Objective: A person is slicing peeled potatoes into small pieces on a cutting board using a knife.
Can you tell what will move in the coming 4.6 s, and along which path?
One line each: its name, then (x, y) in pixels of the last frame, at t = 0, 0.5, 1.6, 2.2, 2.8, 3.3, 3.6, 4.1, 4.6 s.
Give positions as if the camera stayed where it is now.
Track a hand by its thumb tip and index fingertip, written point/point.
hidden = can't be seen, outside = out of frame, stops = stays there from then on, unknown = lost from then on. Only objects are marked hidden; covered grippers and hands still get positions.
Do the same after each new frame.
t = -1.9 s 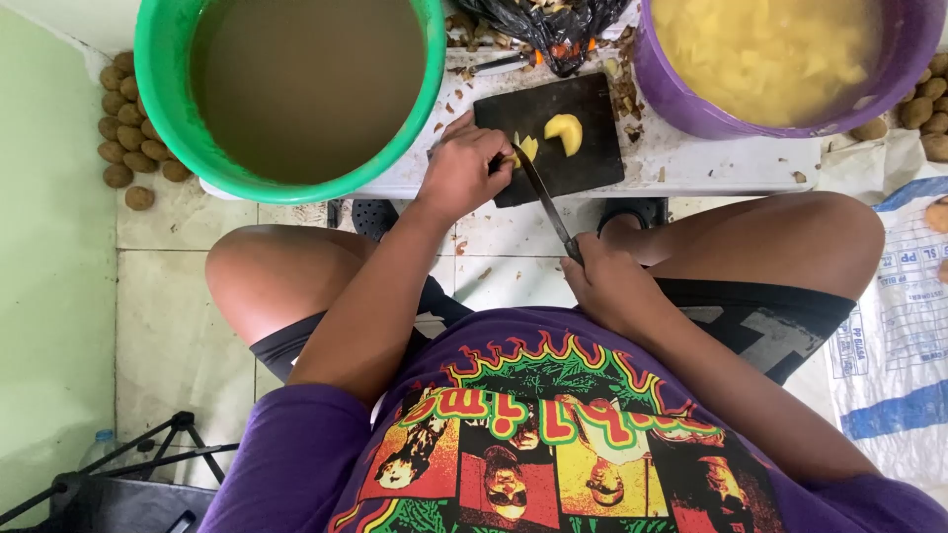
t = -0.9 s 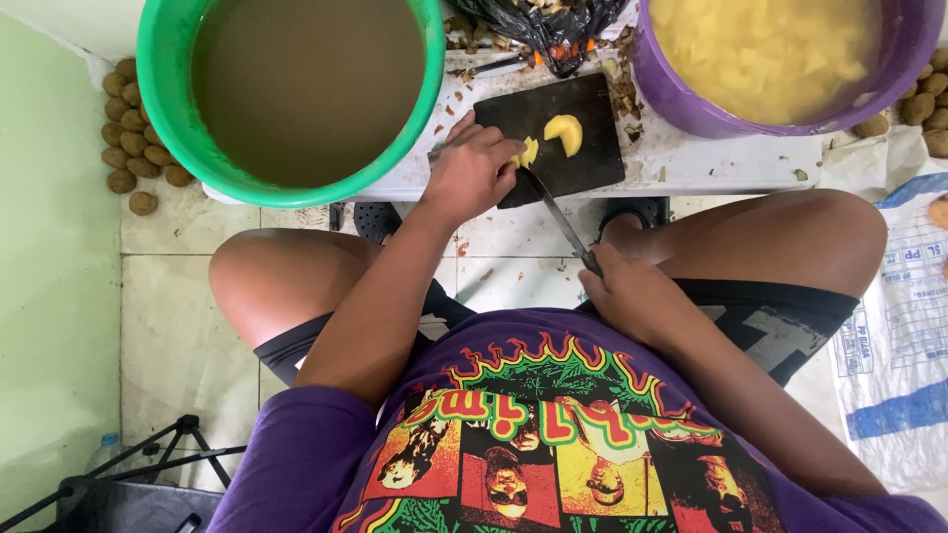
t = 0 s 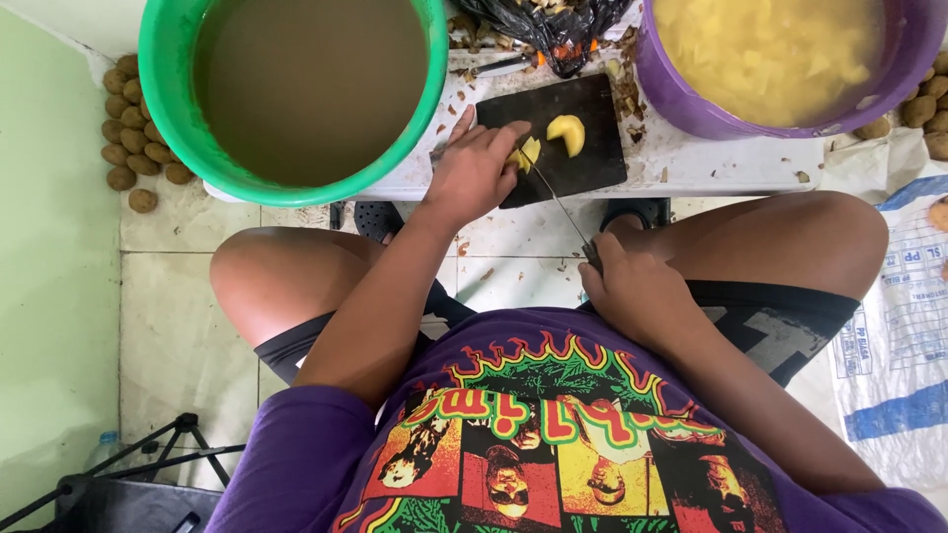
kitchen knife with wooden handle: (567, 216) (557, 210) (558, 223) (568, 226) (556, 215) (556, 217) (556, 221) (556, 225) (579, 236)
left hand: (517, 165)/(520, 137) (510, 163)/(506, 156) (513, 162)/(510, 156) (515, 166)/(523, 154) (511, 162)/(508, 157) (511, 160)/(507, 159) (510, 162)/(507, 161) (512, 164)/(513, 157) (514, 164)/(516, 152)
right hand: (583, 269)/(599, 249) (570, 255)/(579, 244) (572, 266)/(581, 265) (583, 275)/(597, 265) (571, 259)/(581, 246) (571, 257)/(580, 253) (569, 262)/(577, 255) (570, 262)/(578, 263) (605, 284)/(618, 281)

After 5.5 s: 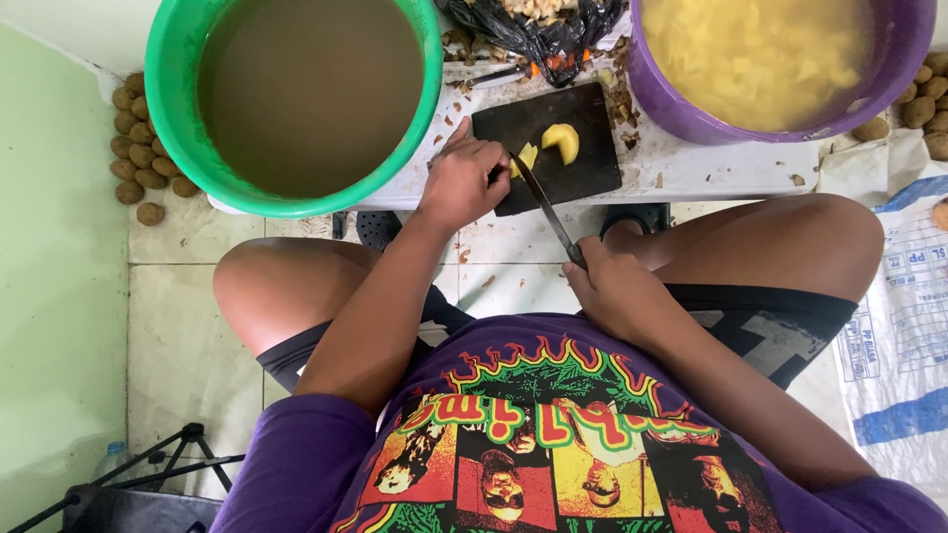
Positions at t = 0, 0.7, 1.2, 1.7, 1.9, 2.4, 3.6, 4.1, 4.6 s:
kitchen knife with wooden handle: (554, 222) (552, 228) (552, 231) (568, 238) (571, 230) (552, 223) (551, 229) (556, 233) (572, 233)
right hand: (568, 265)/(579, 258) (568, 269)/(576, 263) (565, 272)/(578, 269) (591, 285)/(605, 284) (589, 277)/(599, 267) (570, 262)/(578, 253) (568, 271)/(577, 266) (572, 272)/(583, 270) (591, 280)/(602, 259)

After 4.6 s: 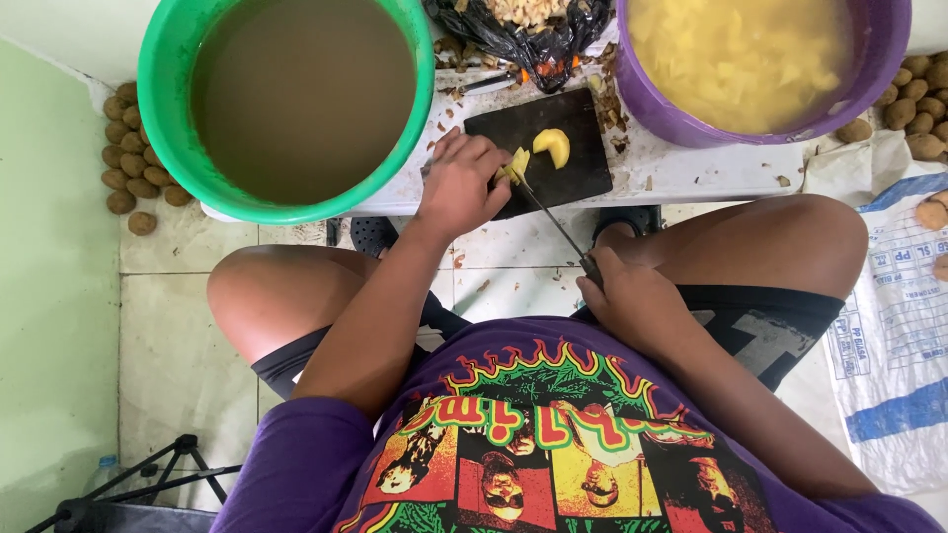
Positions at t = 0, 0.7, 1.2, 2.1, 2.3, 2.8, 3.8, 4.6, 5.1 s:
kitchen knife with wooden handle: (564, 235) (582, 244) (572, 220) (571, 221) (573, 219) (561, 223) (643, 119) (546, 202) (546, 195)
bunch of yellow potato slices: (515, 166) (518, 163) (518, 160) (513, 169) (509, 169) (520, 165) (711, 10) hidden hidden
left hand: (506, 176)/(508, 161) (508, 163)/(504, 165) (511, 169)/(514, 150) (507, 185)/(515, 155) (503, 185)/(511, 150) (510, 178)/(512, 157) (492, 170)/(485, 148) (502, 171)/(502, 160) (503, 166)/(504, 161)
right hand: (584, 281)/(595, 261) (588, 280)/(600, 259) (588, 240)/(589, 228) (586, 241)/(590, 227) (591, 238)/(596, 226) (578, 239)/(580, 227) (642, 155)/(624, 148) (556, 239)/(562, 210) (557, 229)/(561, 206)

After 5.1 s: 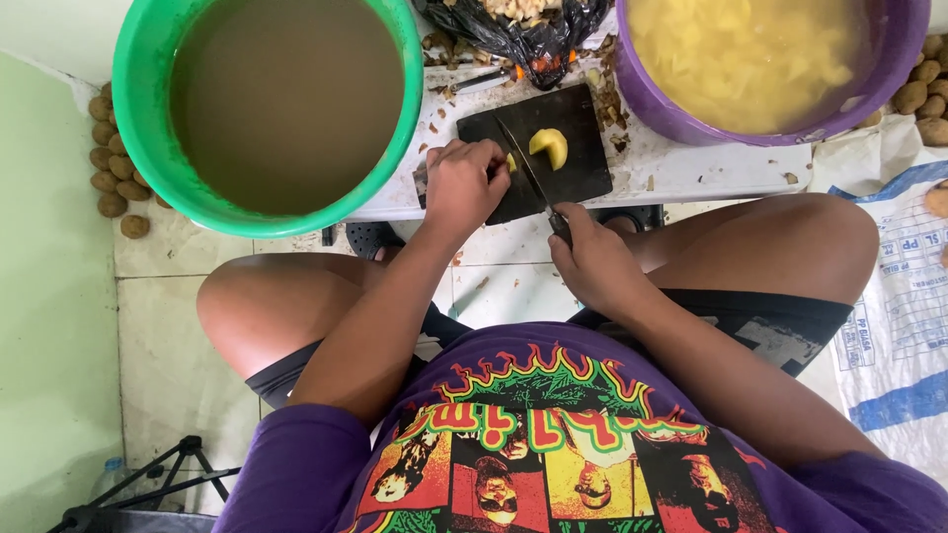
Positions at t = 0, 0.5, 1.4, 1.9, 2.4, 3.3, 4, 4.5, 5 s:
kitchen knife with wooden handle: (544, 200) (539, 200) (555, 224) (549, 218) (548, 219) (563, 232) (552, 224) (548, 224) (557, 234)
right hand: (555, 235)/(560, 210) (555, 237)/(559, 212) (574, 275)/(580, 250) (567, 266)/(572, 244) (564, 266)/(570, 242) (587, 279)/(591, 257) (572, 270)/(577, 248) (566, 271)/(569, 250) (580, 282)/(582, 259)

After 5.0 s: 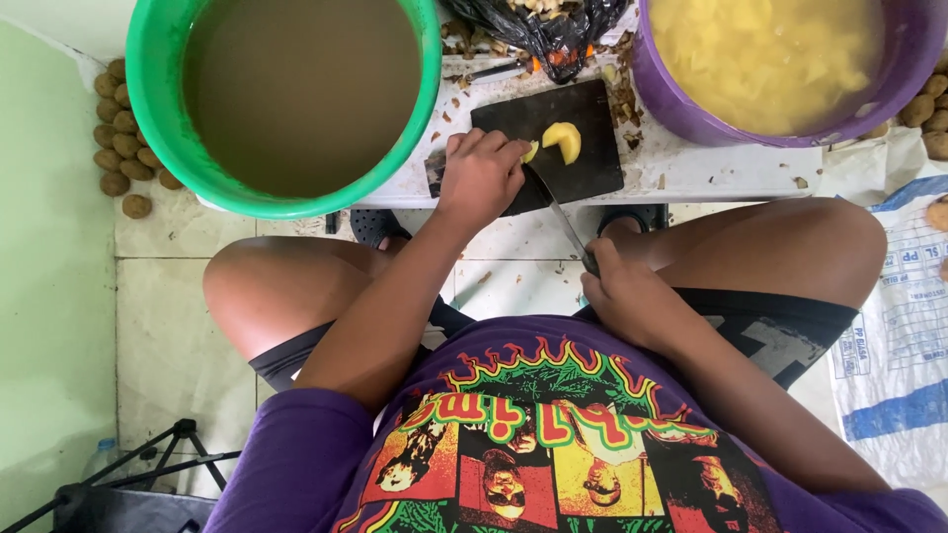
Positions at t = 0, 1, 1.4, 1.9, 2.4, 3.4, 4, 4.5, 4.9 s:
left hand: (515, 162)/(523, 152) (512, 161)/(512, 153) (512, 161)/(512, 153) (513, 159)/(520, 149) (511, 163)/(511, 153) (511, 163)/(510, 156) (510, 161)/(511, 158) (513, 163)/(514, 150) (510, 166)/(505, 160)
right hand: (589, 277)/(591, 254) (582, 267)/(586, 244) (576, 266)/(580, 246) (573, 265)/(578, 245) (589, 271)/(593, 250) (574, 266)/(579, 244) (573, 267)/(577, 250) (589, 280)/(595, 257) (577, 266)/(582, 244)

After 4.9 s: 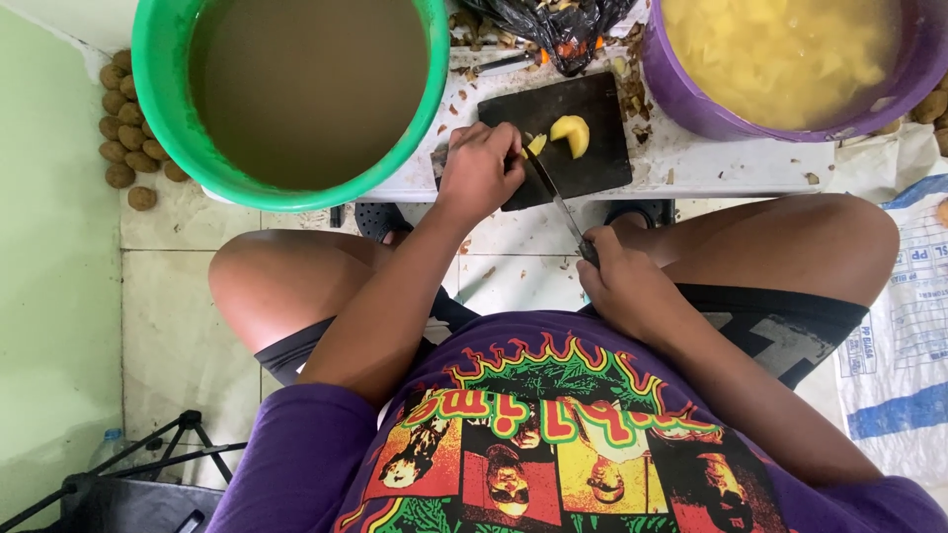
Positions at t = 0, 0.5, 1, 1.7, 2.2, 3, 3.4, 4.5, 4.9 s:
kitchen knife with wooden handle: (569, 218) (565, 219) (577, 224) (569, 224) (580, 224) (600, 236) (584, 225) (574, 220) (573, 222)
left hand: (517, 160)/(512, 154) (517, 157)/(512, 157) (517, 160)/(524, 141) (515, 159)/(520, 134) (516, 161)/(522, 141) (515, 155)/(524, 137) (520, 151)/(528, 129) (515, 158)/(517, 140) (516, 156)/(519, 138)
right hand: (584, 262)/(589, 240) (582, 266)/(587, 245) (597, 272)/(603, 252) (585, 267)/(588, 248) (598, 271)/(602, 248) (601, 263)/(605, 241) (585, 249)/(590, 229) (584, 241)/(582, 226) (582, 241)/(580, 227)

